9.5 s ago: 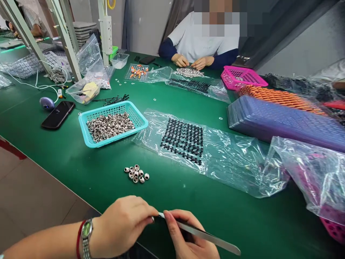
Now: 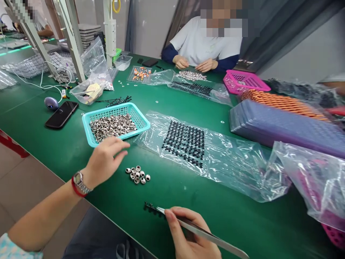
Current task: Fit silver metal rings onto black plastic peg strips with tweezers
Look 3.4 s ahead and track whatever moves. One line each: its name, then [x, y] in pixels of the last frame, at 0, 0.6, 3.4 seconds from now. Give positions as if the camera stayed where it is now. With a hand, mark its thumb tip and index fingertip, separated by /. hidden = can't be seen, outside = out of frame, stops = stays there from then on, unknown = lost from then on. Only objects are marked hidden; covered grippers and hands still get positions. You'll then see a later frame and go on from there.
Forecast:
left hand: [122, 149]/[128, 145] [143, 202]/[151, 206] [182, 252]/[179, 236]

